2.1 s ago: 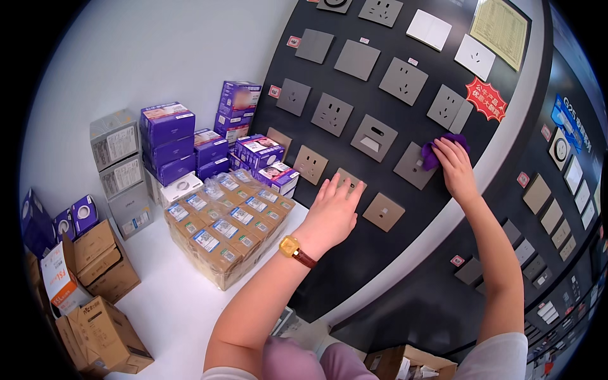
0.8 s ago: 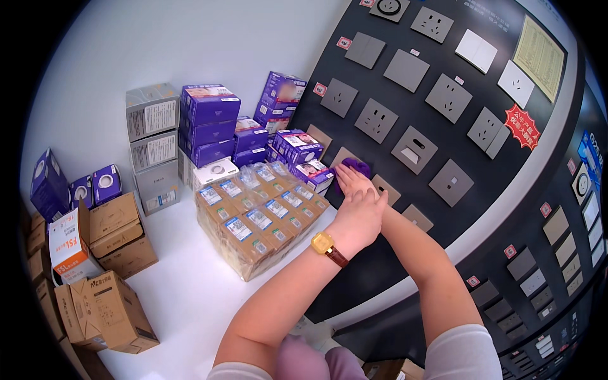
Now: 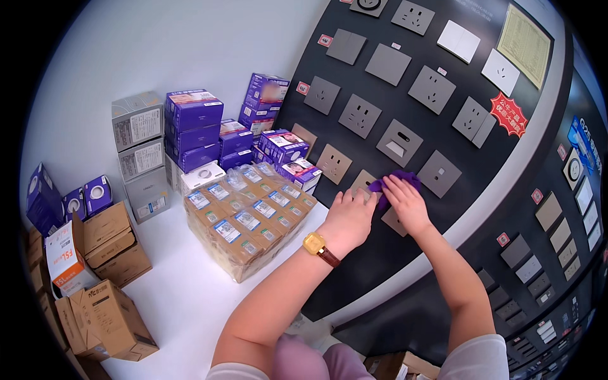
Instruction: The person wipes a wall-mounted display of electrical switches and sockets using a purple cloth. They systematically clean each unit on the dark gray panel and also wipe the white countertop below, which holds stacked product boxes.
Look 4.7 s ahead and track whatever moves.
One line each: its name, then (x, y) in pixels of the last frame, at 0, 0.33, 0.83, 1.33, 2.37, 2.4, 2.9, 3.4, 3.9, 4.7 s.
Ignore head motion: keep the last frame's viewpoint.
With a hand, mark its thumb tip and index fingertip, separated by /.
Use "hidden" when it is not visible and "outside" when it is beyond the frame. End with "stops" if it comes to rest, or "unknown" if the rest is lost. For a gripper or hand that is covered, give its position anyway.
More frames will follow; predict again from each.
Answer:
purple cloth: (396, 186) (410, 214) (437, 220) (436, 221) (385, 180) (384, 179) (370, 195) (378, 102) (368, 123) (422, 241)
left hand: (365, 223)/(369, 194) (362, 234)/(367, 207) (359, 247)/(365, 225) (359, 244)/(363, 230) (357, 235)/(361, 219) (357, 234)/(360, 218) (360, 232)/(361, 214) (345, 224)/(350, 206) (347, 222)/(351, 206) (377, 269)/(386, 251)
right hand: (393, 203)/(386, 187) (411, 232)/(403, 220) (435, 240)/(426, 226) (434, 240)/(424, 227) (383, 194)/(371, 180) (380, 194)/(368, 179) (361, 219)/(354, 212) (369, 111)/(362, 99) (365, 143)/(355, 130) (419, 251)/(412, 241)

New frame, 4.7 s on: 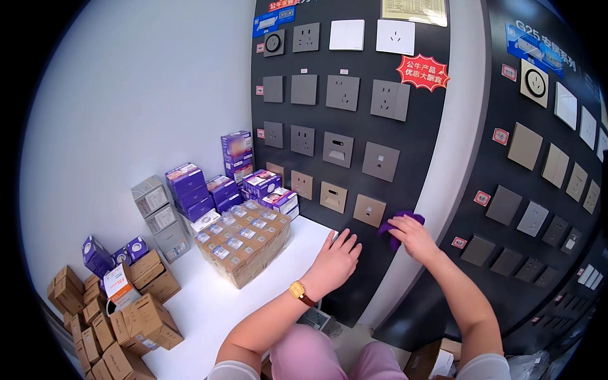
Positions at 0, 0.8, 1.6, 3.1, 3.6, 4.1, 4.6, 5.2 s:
purple cloth: (402, 226) (216, 331) (286, 290) (224, 342) (296, 272) outside (298, 298) (283, 232)
left hand: (353, 263)/(358, 245) (218, 349)/(208, 328) (277, 306)/(281, 283) (232, 360)/(221, 335) (290, 286)/(292, 267) outside/(174, 376) (285, 318)/(294, 288) (276, 238)/(277, 227)
right hand: (402, 236)/(391, 229) (307, 279)/(304, 261) (314, 288)/(305, 261) (312, 292)/(308, 262) (315, 290)/(309, 260) (314, 288)/(310, 260) (314, 276)/(305, 260) (286, 267)/(291, 251)

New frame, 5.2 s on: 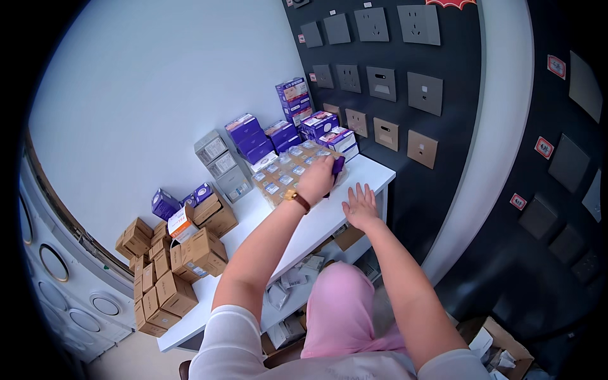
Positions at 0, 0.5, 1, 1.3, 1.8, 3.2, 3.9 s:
purple cloth: (337, 168) (352, 194) (248, 241) (280, 227) (249, 253) (274, 215) (252, 214)
shrink-wrapped pack of brown boxes: (293, 174) (291, 190) (268, 226) (261, 226) (268, 223) (279, 205) (280, 202)
left hand: (329, 174)/(331, 163) (349, 202)/(348, 191) (260, 251)/(254, 235) (309, 231)/(304, 213) (255, 254)/(250, 242) (283, 226)/(283, 206) (245, 214)/(246, 198)
right hand: (342, 204)/(350, 189) (352, 201)/(357, 186) (301, 208)/(297, 200) (308, 214)/(300, 203) (307, 227)/(306, 216) (327, 227)/(323, 206) (310, 245)/(294, 230)

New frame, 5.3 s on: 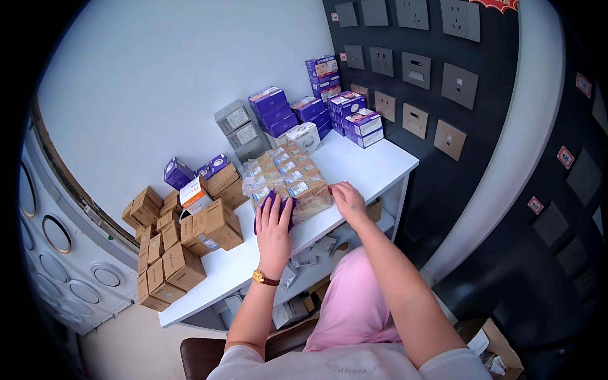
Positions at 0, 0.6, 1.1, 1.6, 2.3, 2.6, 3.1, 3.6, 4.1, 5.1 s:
purple cloth: (275, 209) (250, 223) (304, 223) (289, 218) (295, 214) (294, 206) (301, 209) (338, 188) (563, 214) (531, 193)
shrink-wrapped pack of brown boxes: (287, 183) (279, 197) (275, 196) (277, 195) (279, 192) (279, 193) (278, 195) (282, 189) (284, 187) (286, 186)
left hand: (281, 225)/(288, 200) (247, 237)/(246, 212) (307, 250)/(281, 211) (276, 242)/(255, 218) (274, 241)/(253, 221) unknown
right hand: (333, 188)/(331, 189) (285, 256)/(283, 247) (309, 213)/(307, 192) (275, 239)/(262, 220) (277, 234)/(267, 214) (292, 221)/(277, 204) (283, 224)/(274, 206) (341, 191)/(332, 175) (568, 214)/(572, 200) (534, 204)/(533, 188)

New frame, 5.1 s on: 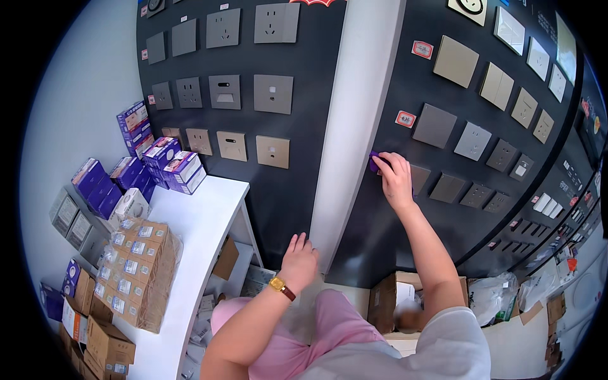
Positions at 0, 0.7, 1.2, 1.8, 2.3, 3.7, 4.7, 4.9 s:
purple cloth: (376, 162) (409, 163) (423, 191) (420, 192) (399, 161) (400, 167) (416, 204) (399, 200)
right hand: (383, 170)/(376, 158) (405, 176)/(402, 159) (424, 188)/(430, 173) (425, 187)/(432, 175) (401, 173)/(404, 157) (398, 185)/(394, 172) (409, 215)/(402, 198) (398, 212)/(390, 194)

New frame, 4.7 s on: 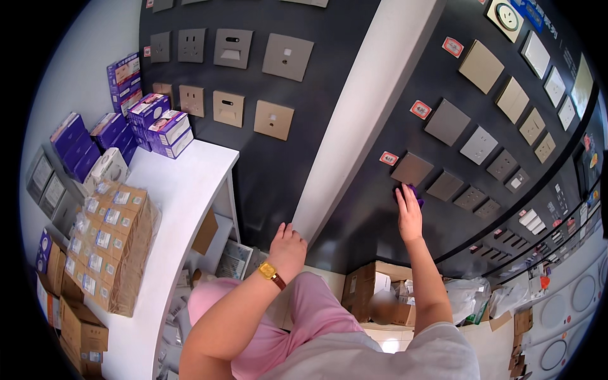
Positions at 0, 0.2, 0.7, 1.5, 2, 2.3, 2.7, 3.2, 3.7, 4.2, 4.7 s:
purple cloth: (410, 196) (394, 190) (400, 196) (442, 173) (433, 178) (444, 171) (442, 178) (437, 177) (423, 196) (446, 195) (441, 191)
right hand: (401, 206)/(397, 188) (390, 201)/(386, 182) (403, 206)/(401, 189) (441, 187)/(444, 172) (432, 193)/(433, 181) (437, 177)/(442, 171) (443, 174)/(446, 166) (430, 192)/(429, 179) (427, 198)/(425, 188) (456, 181)/(456, 174) (450, 179)/(450, 172)

